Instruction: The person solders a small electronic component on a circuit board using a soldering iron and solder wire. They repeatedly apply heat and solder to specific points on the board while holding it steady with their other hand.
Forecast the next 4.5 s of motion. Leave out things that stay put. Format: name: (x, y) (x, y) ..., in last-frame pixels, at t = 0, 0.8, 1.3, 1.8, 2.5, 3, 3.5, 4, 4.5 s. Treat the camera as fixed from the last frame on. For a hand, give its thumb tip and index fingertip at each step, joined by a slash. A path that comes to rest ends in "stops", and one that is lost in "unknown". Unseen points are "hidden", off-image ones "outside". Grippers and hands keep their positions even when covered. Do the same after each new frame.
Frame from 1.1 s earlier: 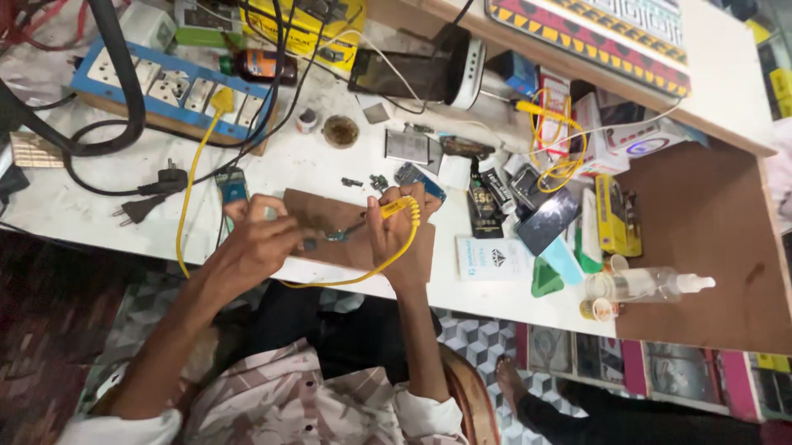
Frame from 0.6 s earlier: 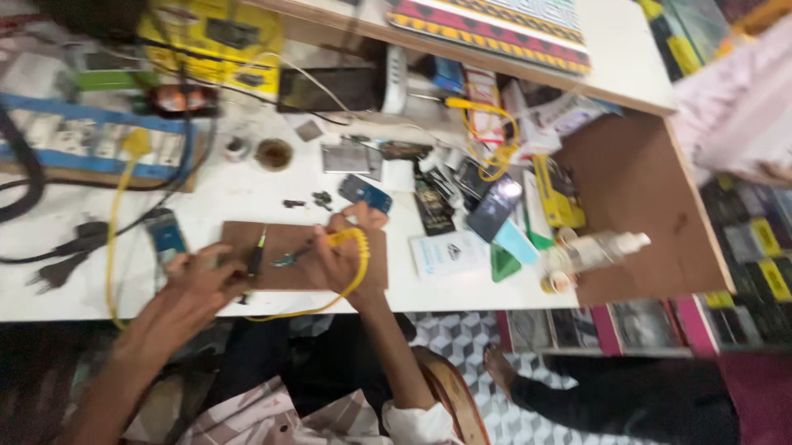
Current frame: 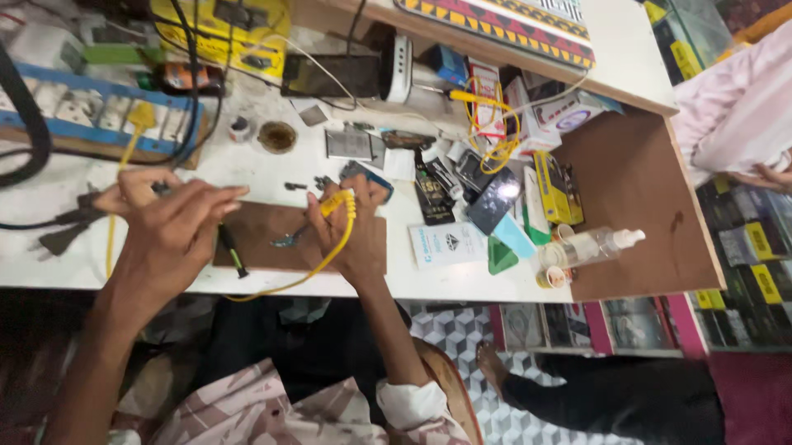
yellow soldering iron: (329, 206) (325, 201) (321, 206) (321, 227) (327, 235) (325, 237) (323, 238) (340, 238) (370, 223)
black and green precision screwdriver: (229, 245) (136, 289) (136, 289) (136, 289) (152, 287) (162, 286) (164, 275) (250, 298) (219, 281)
left hand: (227, 214)/(239, 198) (315, 210)/(310, 191) (205, 232)/(214, 210) (228, 204)/(239, 180) (149, 284)/(141, 267) (153, 305)/(147, 282) (165, 293)/(165, 284) (236, 311)/(262, 306) (220, 298)/(217, 286)
right hand: (307, 197)/(325, 199) (311, 207)/(320, 194) (300, 201)/(313, 210) (307, 219)/(318, 227) (311, 223)/(327, 236) (308, 225)/(322, 238) (304, 225)/(319, 239) (343, 226)/(348, 235) (378, 222)/(373, 215)

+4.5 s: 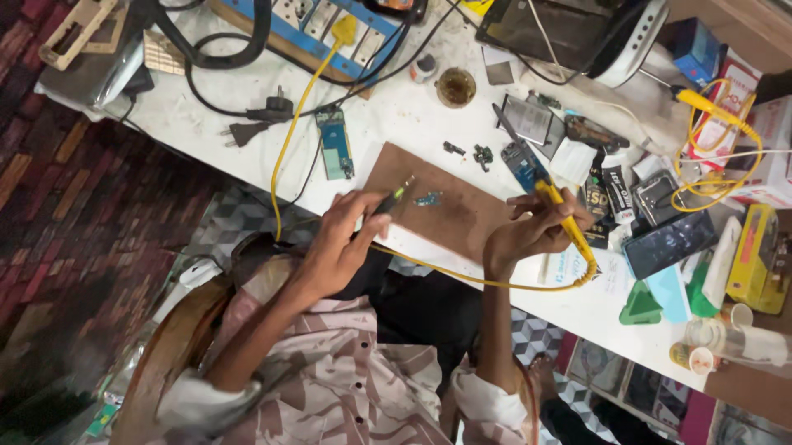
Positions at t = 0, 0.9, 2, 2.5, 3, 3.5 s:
yellow soldering iron: (557, 204) (508, 159) (507, 152) (477, 125) (486, 98) (471, 61)
black and green precision screwdriver: (387, 204) (413, 170) (371, 130) (373, 127) (376, 125) (379, 131)
left hand: (383, 220)/(383, 206) (414, 175)/(416, 157) (373, 141)/(372, 125) (375, 140)/(370, 118) (377, 138)/(370, 113) (381, 144)/(375, 124)
right hand: (572, 210)/(561, 195) (510, 163)/(512, 155) (499, 152)/(508, 151) (465, 123)/(478, 119) (480, 93)/(484, 91) (457, 47)/(456, 57)

